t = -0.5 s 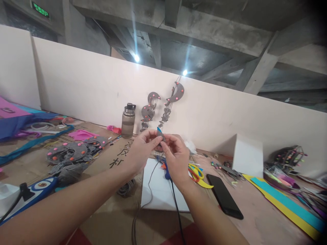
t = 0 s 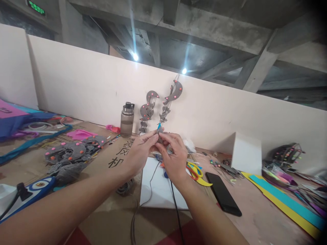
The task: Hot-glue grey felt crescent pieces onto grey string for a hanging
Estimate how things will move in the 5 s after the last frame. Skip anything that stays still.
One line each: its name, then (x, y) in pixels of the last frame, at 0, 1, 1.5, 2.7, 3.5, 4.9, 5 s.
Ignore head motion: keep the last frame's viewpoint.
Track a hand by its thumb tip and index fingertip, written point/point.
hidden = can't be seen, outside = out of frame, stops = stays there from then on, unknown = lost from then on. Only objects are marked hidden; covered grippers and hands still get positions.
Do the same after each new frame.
grey crescent with blue tip: (159, 137) (160, 140) (161, 140) (159, 139) (157, 139) (140, 124) (140, 124)
blue hot glue gun: (163, 165) (163, 165) (163, 165) (163, 165) (163, 165) (175, 135) (173, 130)
grey string: (151, 184) (148, 182) (149, 181) (148, 182) (159, 185) (138, 173) (138, 173)
left hand: (163, 135)/(168, 132) (164, 136)/(167, 135) (166, 136)/(167, 136) (163, 135)/(165, 136) (161, 135)/(162, 135) (143, 119)/(145, 119) (142, 118)/(144, 119)
right hand: (160, 143)/(158, 135) (165, 139)/(164, 140) (166, 137)/(165, 140) (167, 136)/(166, 141) (164, 138)/(163, 142) (171, 144)/(173, 141) (167, 140)/(169, 135)

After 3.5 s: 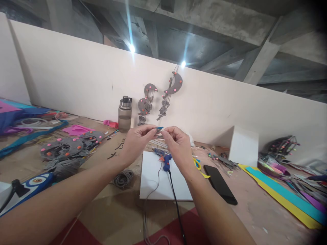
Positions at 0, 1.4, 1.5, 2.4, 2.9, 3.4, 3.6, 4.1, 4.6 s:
grey crescent with blue tip: (156, 133) (137, 118) (137, 118) (142, 119) (143, 119) (143, 120) (143, 120) (144, 123) (148, 124)
blue hot glue gun: (166, 159) (174, 129) (172, 123) (169, 128) (167, 131) (167, 131) (167, 131) (173, 132) (172, 152)
grey string: (158, 178) (137, 167) (137, 167) (138, 168) stops
left hand: (160, 129)/(161, 129) (141, 112)/(143, 113) (140, 112)/(142, 113) (146, 116)/(147, 117) (146, 117)/(147, 118) (146, 117)/(148, 118) (147, 117)/(147, 118) (147, 118)/(148, 119) (151, 122)/(152, 122)
right hand: (162, 132)/(162, 136) (170, 138)/(171, 135) (166, 134)/(168, 129) unknown

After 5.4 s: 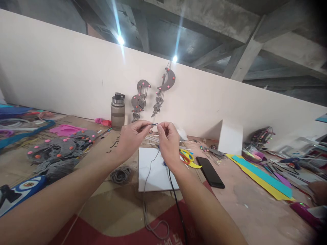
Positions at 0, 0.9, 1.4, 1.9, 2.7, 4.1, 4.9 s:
grey crescent with blue tip: (150, 126) (153, 131) (153, 137) (148, 139) (150, 136) (132, 116) (144, 127)
grey string: (150, 169) (151, 170) (151, 170) (150, 172) (141, 178) (137, 148) (137, 166)
left hand: (153, 126)/(154, 126) (154, 127)/(153, 128) (157, 131)/(150, 128) (152, 131)/(151, 129) (155, 129)/(153, 130) (123, 107)/(120, 107) (144, 122)/(147, 122)
right hand: (160, 126)/(159, 128) (159, 128)/(157, 129) (162, 127)/(160, 129) (155, 130)/(153, 131) (157, 131)/(156, 132) (143, 150)/(142, 153) (142, 135)/(145, 132)

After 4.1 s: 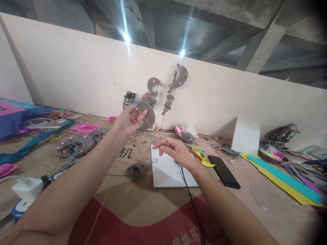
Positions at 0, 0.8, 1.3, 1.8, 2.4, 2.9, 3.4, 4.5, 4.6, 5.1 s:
grey crescent with blue tip: (146, 114) (159, 125) (166, 129) (166, 131) (164, 134) (154, 140) (156, 142) (153, 140) stops
blue hot glue gun: (182, 159) (182, 159) (182, 159) (182, 159) (182, 159) (182, 159) (178, 149) (168, 141) stops
grey string: (152, 146) (154, 163) (163, 163) (165, 165) (166, 167) (162, 161) (160, 161) stops
left hand: (137, 106)/(134, 106) (158, 121)/(161, 120) (167, 123)/(165, 125) (168, 126)/(166, 128) (168, 130)/(166, 129) (157, 133)/(154, 134) (160, 136)/(157, 137) (156, 134)/(154, 136) stops
right hand: (159, 148)/(157, 150) (158, 134)/(161, 130) (170, 133)/(165, 137) (168, 137)/(166, 140) (164, 138)/(164, 144) (172, 140)/(172, 147) (176, 154)/(180, 153) (165, 146)/(165, 145) stops

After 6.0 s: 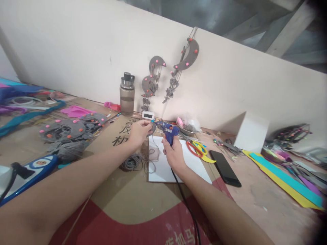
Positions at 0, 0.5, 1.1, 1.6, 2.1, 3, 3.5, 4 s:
grey crescent with blue tip: (152, 129) (152, 124) (159, 116) (161, 122) (162, 123) (159, 133) (157, 137) (156, 137)
blue hot glue gun: (169, 131) (177, 135) (186, 147) stops
left hand: (155, 124)/(153, 125) (155, 117)/(152, 119) (159, 114)/(160, 114) (166, 117)/(165, 118) (167, 118)/(165, 120) (163, 126)/(161, 127) (163, 129)/(160, 128) (160, 129)/(159, 128)
right hand: (164, 139)/(165, 136) (174, 137)/(176, 140) (158, 120)/(163, 118) (168, 119)/(167, 120) (169, 119)/(168, 118) (163, 127)/(162, 128) (163, 129)/(162, 131) (162, 130)/(160, 132)

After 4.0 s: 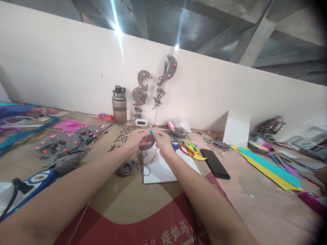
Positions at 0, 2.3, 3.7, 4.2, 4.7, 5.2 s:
grey crescent with blue tip: (149, 142) (142, 149) (141, 154) (146, 151) (150, 148) (149, 148)
grey string: (152, 159) (145, 166) stops
left hand: (152, 134)/(151, 134) (134, 135)/(129, 137) unknown
right hand: (154, 134)/(152, 136) (153, 140)/(155, 146) (152, 144)/(150, 146) (155, 142)/(155, 145) stops

